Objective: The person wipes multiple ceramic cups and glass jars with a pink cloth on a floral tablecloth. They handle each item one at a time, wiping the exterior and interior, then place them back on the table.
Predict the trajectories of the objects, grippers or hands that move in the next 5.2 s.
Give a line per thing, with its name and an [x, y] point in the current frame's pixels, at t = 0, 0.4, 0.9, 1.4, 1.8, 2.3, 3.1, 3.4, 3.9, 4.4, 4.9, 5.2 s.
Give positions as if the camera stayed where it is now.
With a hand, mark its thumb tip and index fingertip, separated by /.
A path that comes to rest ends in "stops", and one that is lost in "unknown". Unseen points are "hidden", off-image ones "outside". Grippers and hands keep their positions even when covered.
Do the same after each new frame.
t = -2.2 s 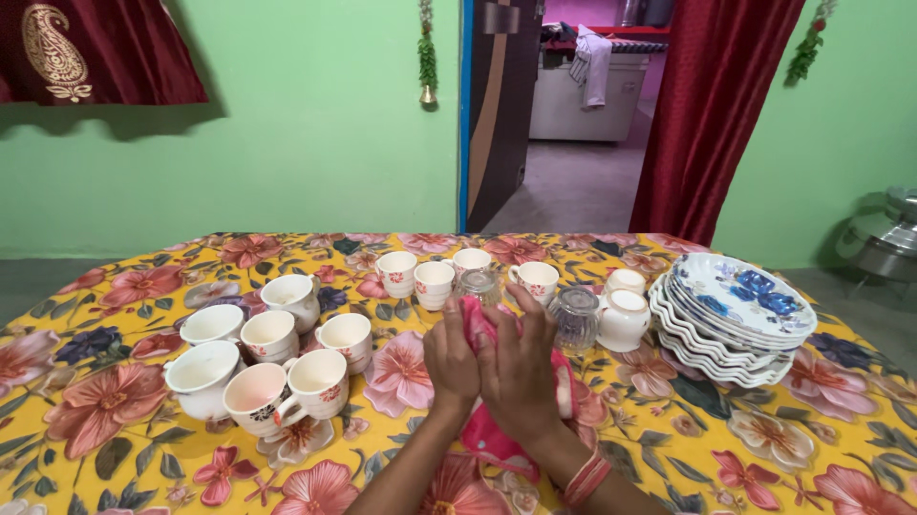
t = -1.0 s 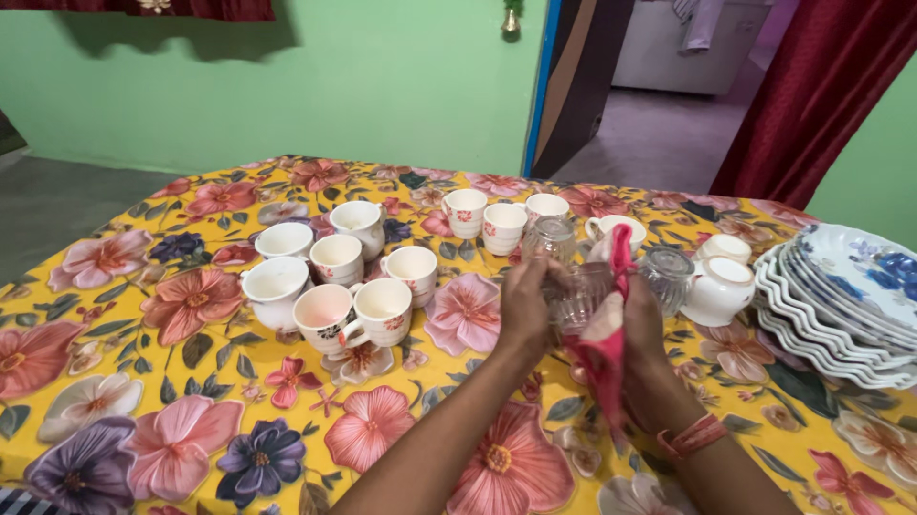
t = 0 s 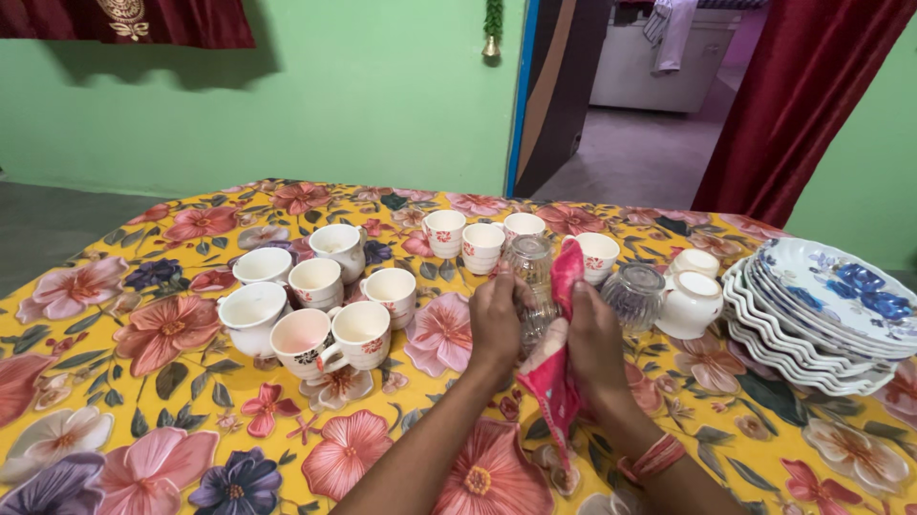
pink patterned cloth: [553, 365] [545, 382] [546, 386] [524, 400] [536, 393] [551, 399] [559, 395] [557, 406] [546, 403] [543, 371] [546, 370] [540, 378]
clear ribbed glass mug: [534, 312] [528, 332] [536, 329] hidden hidden hidden [527, 342] [525, 339] [521, 334] [517, 328] [526, 322] [529, 324]
left hand: [503, 266]/[528, 299] [490, 262]/[513, 295] [511, 266]/[526, 312] [478, 261]/[509, 291] [493, 256]/[513, 306] [541, 266]/[530, 309] [515, 263]/[515, 311] [539, 271]/[527, 313] [544, 278]/[538, 313] [477, 264]/[516, 300] [525, 266]/[521, 297] [538, 270]/[542, 298]
right hand: [582, 286]/[558, 296] [549, 302]/[560, 269] [561, 295]/[570, 284] [522, 322]/[530, 284] [544, 313]/[550, 296] [540, 317]/[553, 296] [529, 319]/[541, 290] [520, 330]/[545, 286] [523, 326]/[546, 290] [535, 311]/[533, 296] [546, 296]/[551, 292] [547, 313]/[560, 288]

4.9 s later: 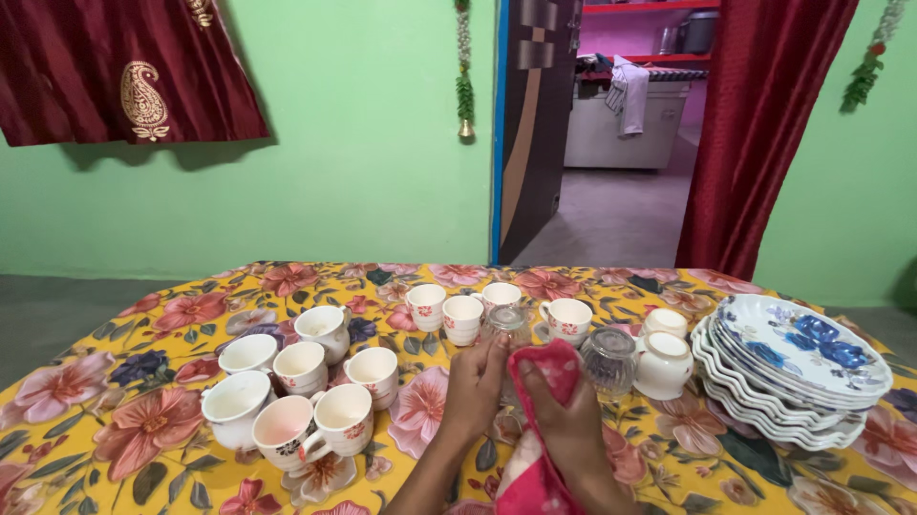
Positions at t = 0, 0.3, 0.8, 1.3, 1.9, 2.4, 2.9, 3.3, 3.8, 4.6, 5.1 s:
pink patterned cloth: [532, 443] [526, 452] [537, 458] [559, 455] [545, 471] [570, 462] [548, 458] [557, 448] [563, 482] [560, 446] [493, 463]
clear ribbed glass mug: [509, 393] [511, 396] [516, 401] [534, 411] [529, 414] [534, 396] [530, 386] [538, 391] [516, 388] [504, 358] [488, 371]
left hand: [503, 338]/[502, 368] [511, 345]/[519, 371] [498, 344]/[498, 398] [517, 354]/[507, 403] [520, 355]/[517, 399] [492, 340]/[494, 396] [505, 345]/[512, 385] [525, 349]/[513, 397] [476, 350]/[499, 345] [465, 319]/[522, 341] [458, 318]/[481, 331]
right hand: [525, 367]/[531, 361] [527, 384]/[539, 357] [536, 407]/[549, 357] [570, 366]/[551, 369] [557, 361]/[556, 356] [567, 373]/[553, 359] [568, 353]/[588, 330] [590, 358]/[569, 352] [526, 397]/[522, 371] [563, 357]/[569, 342] [490, 415]/[498, 378]

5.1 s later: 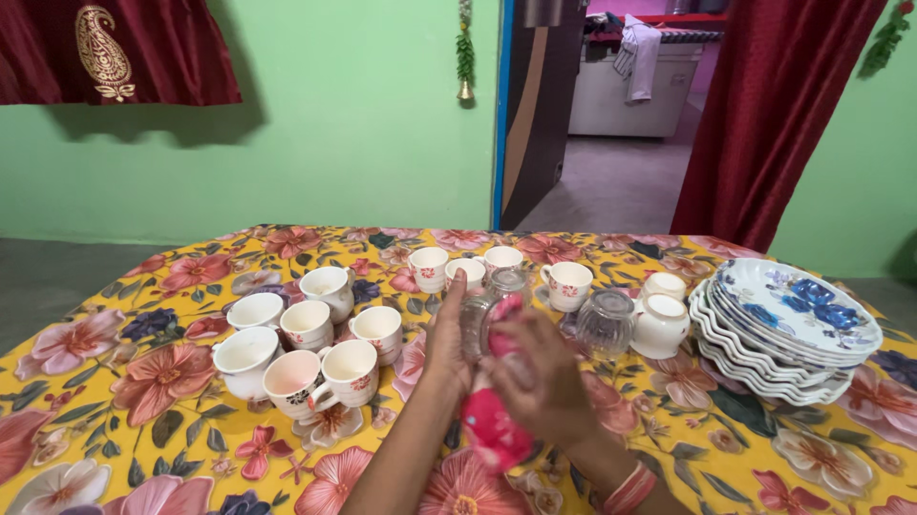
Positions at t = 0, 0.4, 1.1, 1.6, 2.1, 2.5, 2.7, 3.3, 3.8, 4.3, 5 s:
pink patterned cloth: [491, 408] [477, 412] [485, 430] [497, 407] [507, 402] [503, 429] [507, 409] [521, 413] [502, 409] [501, 404] [522, 405]
clear ribbed glass mug: [487, 326] [489, 324] [491, 333] [510, 313] [508, 320] [511, 327] [503, 320] [521, 308] [514, 301] [512, 301] [520, 304]
left hand: [458, 275]/[480, 288] [469, 287]/[479, 287] [476, 298]/[486, 299] [485, 279]/[489, 277] [487, 295]/[498, 293] [494, 291]/[503, 291] [477, 284]/[494, 286] [495, 282]/[520, 303] [488, 283]/[512, 299] [489, 286]/[511, 300] [489, 289]/[512, 290]
right hand: [488, 365]/[496, 330] [495, 371]/[485, 346] [487, 386]/[471, 348] [497, 353]/[494, 333] [515, 337]/[511, 325] [488, 371]/[491, 344] [505, 341]/[497, 336] [521, 358]/[508, 331] [495, 373]/[505, 311] [495, 369]/[504, 314] [516, 334]/[511, 322]

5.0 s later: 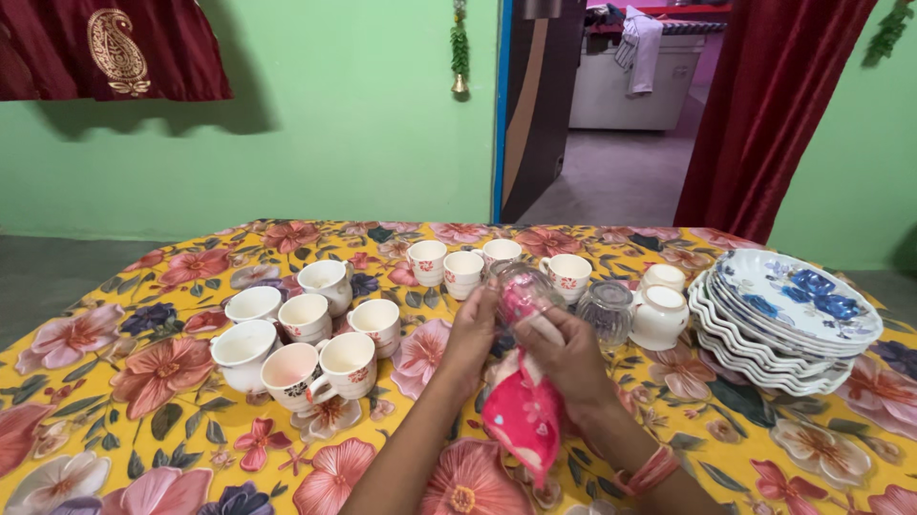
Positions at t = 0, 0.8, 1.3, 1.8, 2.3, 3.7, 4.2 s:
pink patterned cloth: [523, 398] [546, 356] [519, 364] [508, 375] [501, 380] [530, 385] [514, 387]
clear ribbed glass mug: [521, 296] [492, 285] [502, 314] [488, 319] [485, 313] [514, 323] [500, 317]
left hand: [491, 281]/[514, 283] [478, 282]/[466, 272] [502, 298]/[510, 284] [477, 288]/[498, 292] [466, 287]/[488, 283] [519, 298]/[518, 286] [518, 299]/[512, 287]
right hand: [517, 327]/[513, 315] [583, 291]/[574, 285] [546, 297]/[541, 271] [524, 318]/[534, 302] [523, 328]/[530, 315] [557, 307]/[539, 303] [534, 314]/[527, 299]

